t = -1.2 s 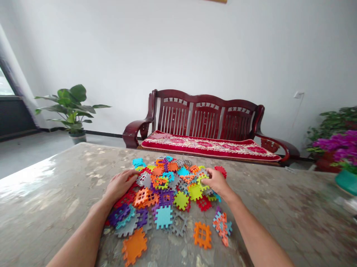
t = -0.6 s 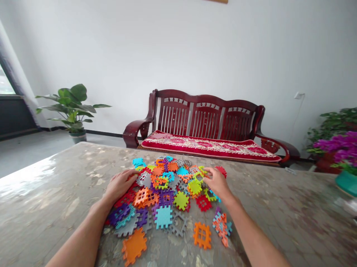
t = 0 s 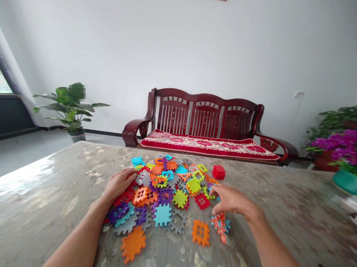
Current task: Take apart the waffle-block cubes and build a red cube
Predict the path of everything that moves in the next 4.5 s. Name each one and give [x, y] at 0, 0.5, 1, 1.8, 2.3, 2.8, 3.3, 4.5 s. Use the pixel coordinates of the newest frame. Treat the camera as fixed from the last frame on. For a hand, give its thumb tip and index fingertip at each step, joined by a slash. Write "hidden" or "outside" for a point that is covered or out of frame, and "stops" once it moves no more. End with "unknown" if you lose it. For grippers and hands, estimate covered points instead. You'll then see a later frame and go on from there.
red waffle tile: [202, 201] [201, 201] [196, 194] [198, 194] [197, 194] [195, 197] [196, 198] [224, 185]
orange window waffle tile: [201, 232] [200, 223] [195, 210] [196, 208] [197, 210] [196, 219] stops
orange triangular waffle tile: [220, 225] hidden hidden hidden hidden hidden hidden [214, 192]
light blue waffle tile: [221, 223] hidden hidden [206, 194] [205, 197] hidden hidden [210, 198]
right hand: [214, 215]/[210, 198] [197, 229]/[198, 199] [190, 200]/[190, 182] [207, 198]/[199, 193] [202, 200]/[197, 196] [197, 196]/[198, 199] [196, 203]/[195, 195] [233, 188]/[228, 181]

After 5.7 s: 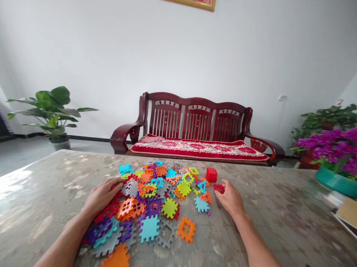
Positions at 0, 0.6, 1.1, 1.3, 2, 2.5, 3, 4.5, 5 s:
red waffle tile: [219, 188] [214, 167] [211, 170] stops
red waffle tile: [177, 212] [177, 212] [177, 212] [177, 212] [177, 212] [177, 212] [178, 209] [219, 189] [220, 190]
right hand: [218, 189]/[222, 181] [211, 168]/[218, 159] [213, 180]/[211, 179] [205, 187]/[202, 186] [205, 185]/[202, 184] [206, 185]/[204, 182] [179, 214]/[176, 203] [226, 194]/[218, 184] [219, 194]/[220, 182]

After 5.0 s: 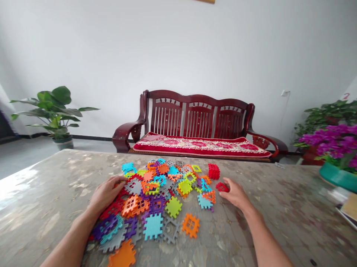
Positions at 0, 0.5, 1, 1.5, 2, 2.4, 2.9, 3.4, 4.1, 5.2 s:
red waffle tile: [223, 187] [230, 179] [215, 163] [211, 165] [211, 167] [212, 167] stops
right hand: [222, 191]/[222, 179] [227, 181]/[234, 174] [214, 164]/[219, 157] [213, 177]/[207, 155] [214, 178]/[206, 158] [204, 164]/[212, 156] [207, 168]/[211, 161] [202, 188]/[200, 181] [210, 186]/[208, 182] [174, 220]/[165, 204]

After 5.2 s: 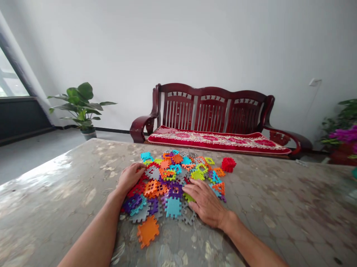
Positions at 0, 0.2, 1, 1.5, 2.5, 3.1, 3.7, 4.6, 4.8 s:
red waffle tile: hidden hidden [190, 180] [227, 167] [236, 179] [231, 157] [229, 159] stops
right hand: [191, 204]/[182, 190] [201, 196]/[191, 189] [191, 185]/[189, 185] [229, 166]/[226, 165] [235, 181]/[238, 177] [229, 159]/[236, 153] [221, 163]/[241, 154] stops

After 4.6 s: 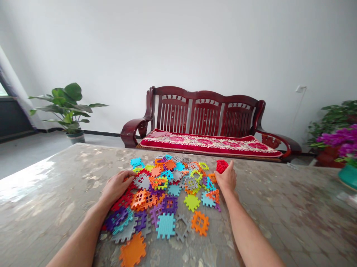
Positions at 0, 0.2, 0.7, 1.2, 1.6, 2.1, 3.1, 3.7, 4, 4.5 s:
red waffle tile: hidden hidden hidden hidden hidden hidden [189, 171] [192, 170] [205, 169] [226, 182]
right hand: [216, 170]/[233, 161] [216, 170]/[233, 161] [192, 177]/[188, 170] [183, 184]/[176, 180] [179, 187]/[177, 180] [178, 182]/[170, 176] [196, 170]/[192, 157] [201, 167]/[192, 161] [209, 169]/[201, 161] [232, 179]/[226, 173]

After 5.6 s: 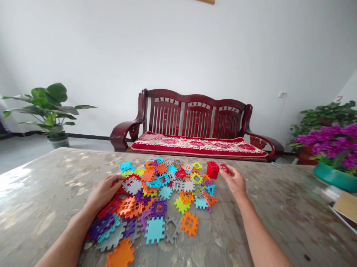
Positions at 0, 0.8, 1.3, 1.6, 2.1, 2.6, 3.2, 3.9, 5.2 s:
red waffle tile: [225, 168] [212, 163] [211, 163] [211, 164] [212, 164] [214, 165] [214, 165] [214, 165] hidden
red waffle tile: [181, 174] [181, 174] [181, 174] [181, 174] [181, 174] [181, 174] [189, 168] [191, 178] [213, 164]
right hand: [221, 169]/[224, 165] [214, 172]/[211, 152] [215, 174]/[205, 155] [212, 174]/[207, 154] [207, 165]/[211, 158] [190, 169]/[187, 160] [190, 168]/[186, 163] [192, 184]/[188, 171] [214, 164]/[211, 157]

